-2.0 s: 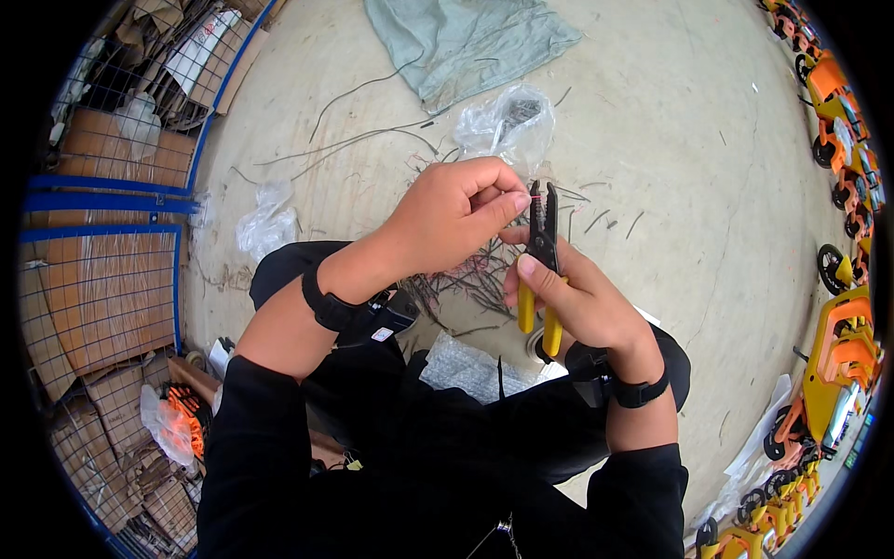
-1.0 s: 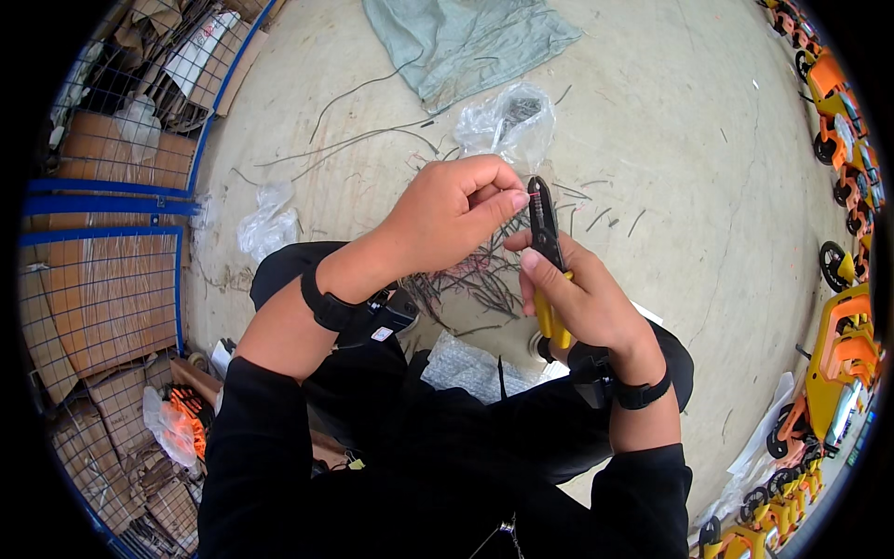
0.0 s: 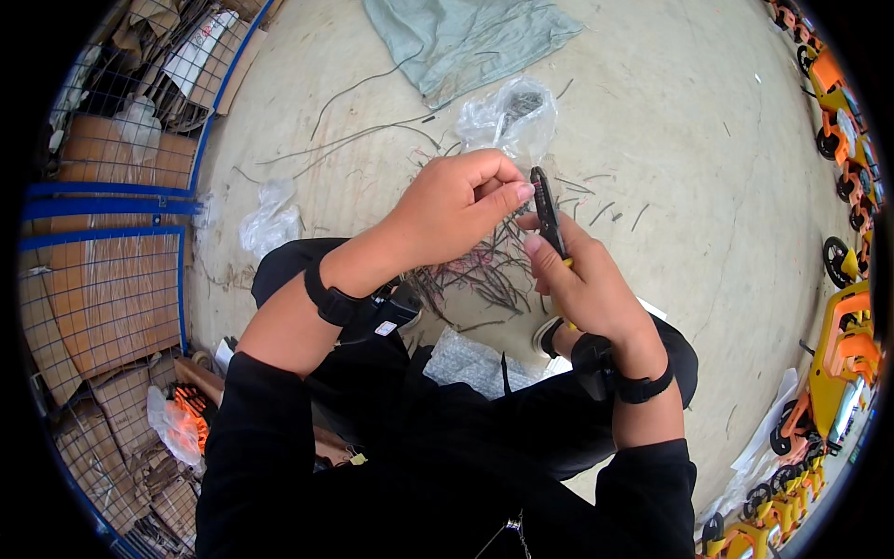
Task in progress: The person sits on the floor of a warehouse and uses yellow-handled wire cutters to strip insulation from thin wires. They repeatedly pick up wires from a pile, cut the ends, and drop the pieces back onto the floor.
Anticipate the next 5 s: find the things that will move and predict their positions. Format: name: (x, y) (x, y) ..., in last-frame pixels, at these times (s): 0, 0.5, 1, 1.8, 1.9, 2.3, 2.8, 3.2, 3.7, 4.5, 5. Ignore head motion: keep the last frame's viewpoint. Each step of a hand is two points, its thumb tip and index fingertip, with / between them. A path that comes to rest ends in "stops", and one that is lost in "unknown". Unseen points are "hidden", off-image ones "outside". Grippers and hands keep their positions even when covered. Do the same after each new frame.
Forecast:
yellow-handled wire cutters: (553, 238) (548, 247) (548, 242) (592, 221) (601, 214) (645, 203) (675, 205) (665, 207) (585, 216) (547, 252) (560, 246)
thin wire with pink insulation: (536, 187) (535, 188) (531, 188) (551, 173) (556, 167) (568, 164) (563, 150) (548, 147) (542, 172) (523, 194) (500, 158)
left hand: (520, 195)/(514, 194) (516, 197)/(516, 196) (515, 198)/(513, 197) (510, 188)/(514, 191) (500, 190)/(503, 194) (464, 189)/(464, 196) (399, 168)/(402, 180) (350, 160)/(356, 169) (474, 205)/(486, 148) (509, 201)/(501, 203) (486, 152)/(490, 161)
right hand: (530, 244)/(530, 229) (528, 247)/(519, 226) (525, 250)/(528, 234) (567, 239)/(557, 230) (580, 230)/(573, 223) (618, 215)/(617, 211) (652, 213)/(650, 210) (643, 222)/(641, 217) (566, 234)/(563, 221) (528, 272)/(520, 206) (546, 265)/(541, 222)

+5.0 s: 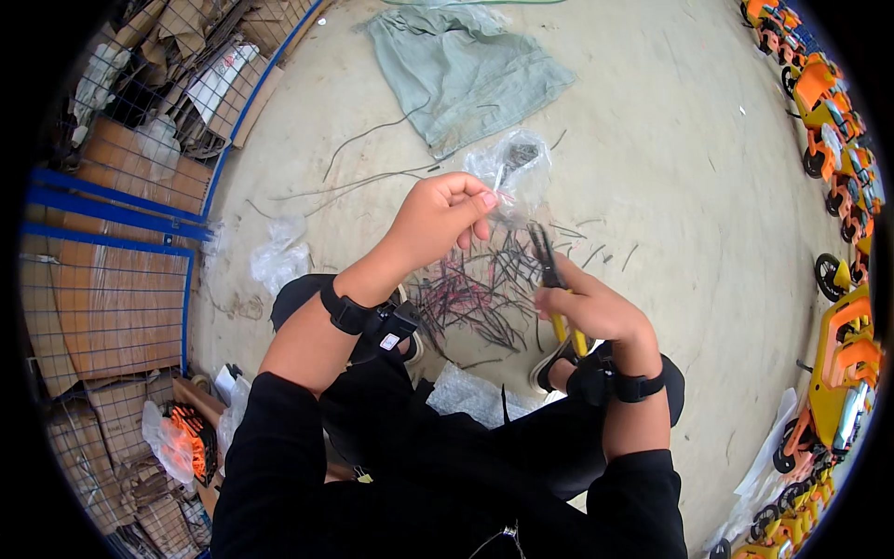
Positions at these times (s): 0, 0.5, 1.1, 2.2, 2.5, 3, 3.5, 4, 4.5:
yellow-handled wire cutters: (553, 279) (604, 246) (554, 260) (573, 248) (590, 241) (597, 244) (585, 245) (556, 263) (557, 264)
thin wire with pink insulation: (503, 204) (519, 201) (513, 216) (528, 224) (534, 220) (531, 214) (551, 234) (528, 261) (528, 277)
left hand: (492, 199)/(495, 207) (494, 188)/(508, 198) (489, 183)/(502, 195) (495, 197)/(498, 205) (484, 188)/(487, 196) (468, 172)/(473, 178) (535, 247)/(545, 222) (519, 270)/(522, 266) (516, 284)/(521, 288)
right hand: (542, 295)/(537, 260) (580, 247)/(581, 235) (532, 281)/(524, 267) (542, 253)/(547, 252) (571, 228)/(568, 239) (575, 232)/(575, 242) (558, 246)/(560, 254) (532, 267)/(537, 271) (534, 280)/(537, 286)

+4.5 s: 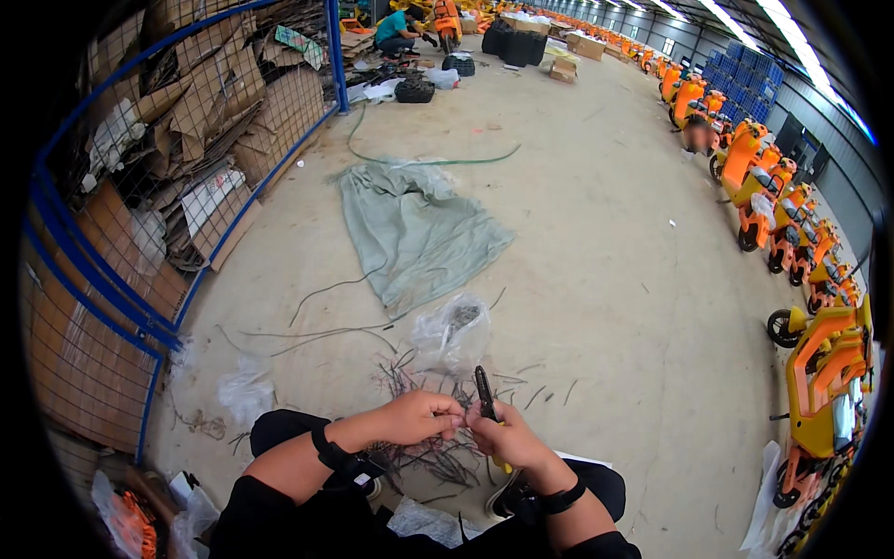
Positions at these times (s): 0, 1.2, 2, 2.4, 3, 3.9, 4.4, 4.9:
yellow-handled wire cutters: (487, 407) (495, 413) (500, 407) (497, 408) (503, 412) (524, 407) stops
thin wire with pink insulation: (465, 418) (475, 424) (472, 412) (470, 413) (476, 421) (484, 421) (495, 412) (492, 413)
left hand: (455, 424)/(460, 427) (457, 433)/(461, 440) (459, 416)/(464, 411) (458, 417)/(460, 411) (457, 421)/(461, 425) (456, 424)/(460, 428) (471, 425)/(482, 399) (469, 424)/(475, 414)
right hand: (470, 420)/(472, 425) (488, 420)/(482, 421) (483, 410)/(483, 412) (479, 417)/(477, 414) (492, 420)/(488, 420) (523, 416)/(513, 415) (517, 412)/(513, 410) (512, 415)/(509, 414)

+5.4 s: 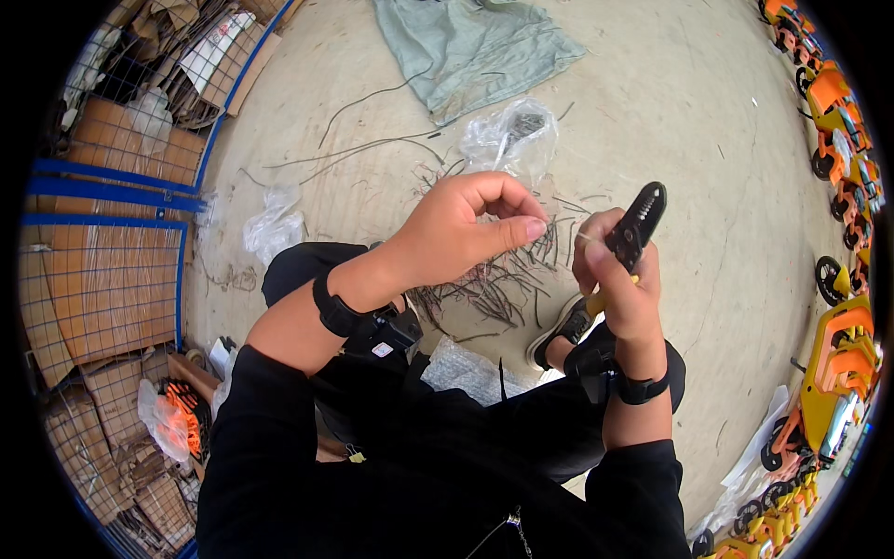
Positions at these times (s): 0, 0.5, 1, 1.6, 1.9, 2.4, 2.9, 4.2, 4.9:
yellow-handled wire cutters: (623, 249) (647, 221) (617, 222) (615, 221) (610, 222) (567, 235) (560, 239) stops
thin wire with pink insulation: (576, 233) (552, 198) (531, 181) (481, 123) (543, 198) (539, 221) (532, 230) (529, 238) (533, 231)
left hand: (534, 231)/(537, 222) (513, 200)/(516, 188) (493, 173)/(493, 164) (454, 117)/(455, 111) (505, 195)/(515, 183) (506, 227)/(525, 220) (505, 237)/(521, 230) (504, 238)/(519, 232) (518, 247)/(526, 233)
right hand: (589, 247)/(585, 242) (638, 207)/(614, 186) (615, 196)/(586, 194) (603, 197)/(586, 199) (578, 206)/(571, 197) (543, 226)/(536, 246) (537, 240)/(531, 252) (537, 248)/(530, 252) (534, 245)/(533, 243)

